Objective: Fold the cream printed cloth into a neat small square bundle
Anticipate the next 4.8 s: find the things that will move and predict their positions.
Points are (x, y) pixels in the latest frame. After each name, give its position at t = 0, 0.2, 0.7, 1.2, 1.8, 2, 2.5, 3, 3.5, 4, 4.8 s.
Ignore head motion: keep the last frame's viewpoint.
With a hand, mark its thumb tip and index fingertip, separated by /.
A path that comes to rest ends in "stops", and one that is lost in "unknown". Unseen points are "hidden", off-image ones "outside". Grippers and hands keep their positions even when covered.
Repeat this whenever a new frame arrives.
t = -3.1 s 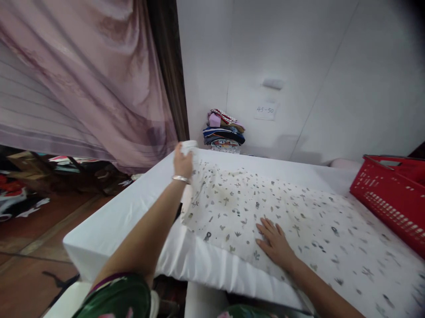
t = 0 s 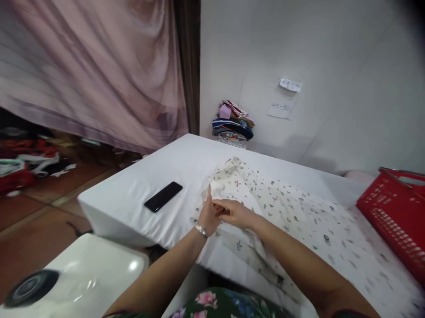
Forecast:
cream printed cloth: (292, 221) (280, 222) (287, 229) (279, 229) (275, 229) (275, 229) (279, 232) (279, 230) (287, 226) (268, 235) (279, 220)
left hand: (213, 194)/(225, 198) (211, 201)/(218, 203) (205, 194)/(206, 195) (207, 200)/(202, 197) (204, 200)/(203, 203) (205, 201)/(203, 204) (208, 202)/(205, 205) (210, 199)/(206, 205) (220, 194)/(220, 187) (235, 175)/(231, 175) (240, 144)/(240, 145)
right hand: (223, 216)/(210, 205) (229, 205)/(226, 201) (207, 204)/(207, 194) (220, 188)/(218, 185) (208, 205)/(202, 198) (209, 205)/(203, 200) (209, 205)/(205, 204) (209, 208)/(207, 202) (222, 178)/(231, 184) (230, 171)/(236, 175) (262, 230)/(271, 212)

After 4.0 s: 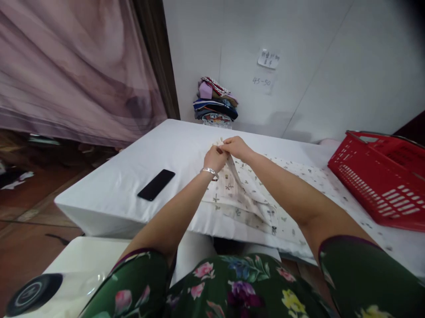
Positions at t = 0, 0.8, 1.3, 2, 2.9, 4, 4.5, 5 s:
cream printed cloth: (262, 199) (270, 186) (271, 186) (274, 185) (274, 186) (289, 177) (301, 195) (306, 199)
left hand: (227, 153)/(223, 153) (228, 121)/(228, 122) (231, 116)/(233, 118) (231, 112)/(233, 115) (221, 104)/(221, 104) unknown
right hand: (222, 149)/(228, 151) (257, 196)/(262, 181) (256, 216)/(254, 197) (277, 204)/(275, 192) (275, 223)/(279, 229) (290, 204)/(290, 207) (366, 240)/(360, 237) (404, 255)/(400, 254)

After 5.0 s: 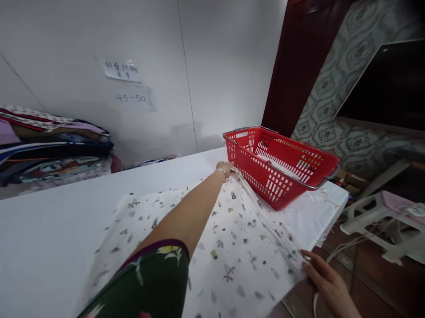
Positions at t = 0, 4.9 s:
cream printed cloth: (216, 247) (82, 148)

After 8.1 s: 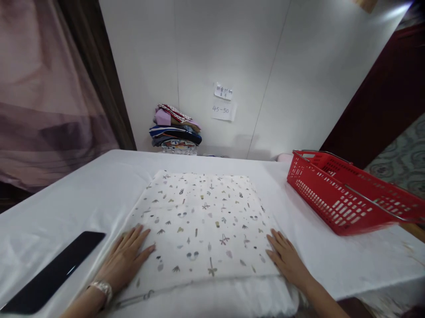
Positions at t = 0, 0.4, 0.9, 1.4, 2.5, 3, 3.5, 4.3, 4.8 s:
cream printed cloth: (203, 225) (207, 223) (207, 218) stops
left hand: (151, 247)/(148, 231) (200, 211)/(198, 204) (209, 211)/(208, 204) stops
right hand: (269, 251)/(266, 237) (259, 195)/(256, 196) (248, 178)/(248, 181) (249, 179)/(247, 178) (246, 177)/(245, 176) (243, 182)/(241, 180) (249, 181)/(249, 181) (243, 184)/(241, 185) (247, 179)/(248, 178)

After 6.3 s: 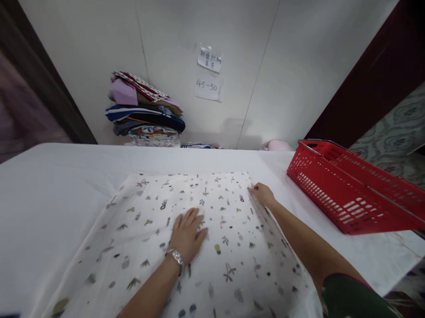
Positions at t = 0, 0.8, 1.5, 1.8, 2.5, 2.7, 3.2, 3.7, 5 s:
cream printed cloth: (201, 225) (202, 226) (202, 226) (202, 225) (203, 227) (203, 227) (203, 227) (203, 227) (200, 248)
right hand: (251, 190)/(254, 191) (253, 188)/(256, 192) (254, 189)/(255, 188) (255, 187)/(255, 185) (251, 178)/(252, 177) (250, 177)/(252, 175) (247, 175)/(249, 173) (250, 173)/(252, 170) (264, 233)/(264, 218)

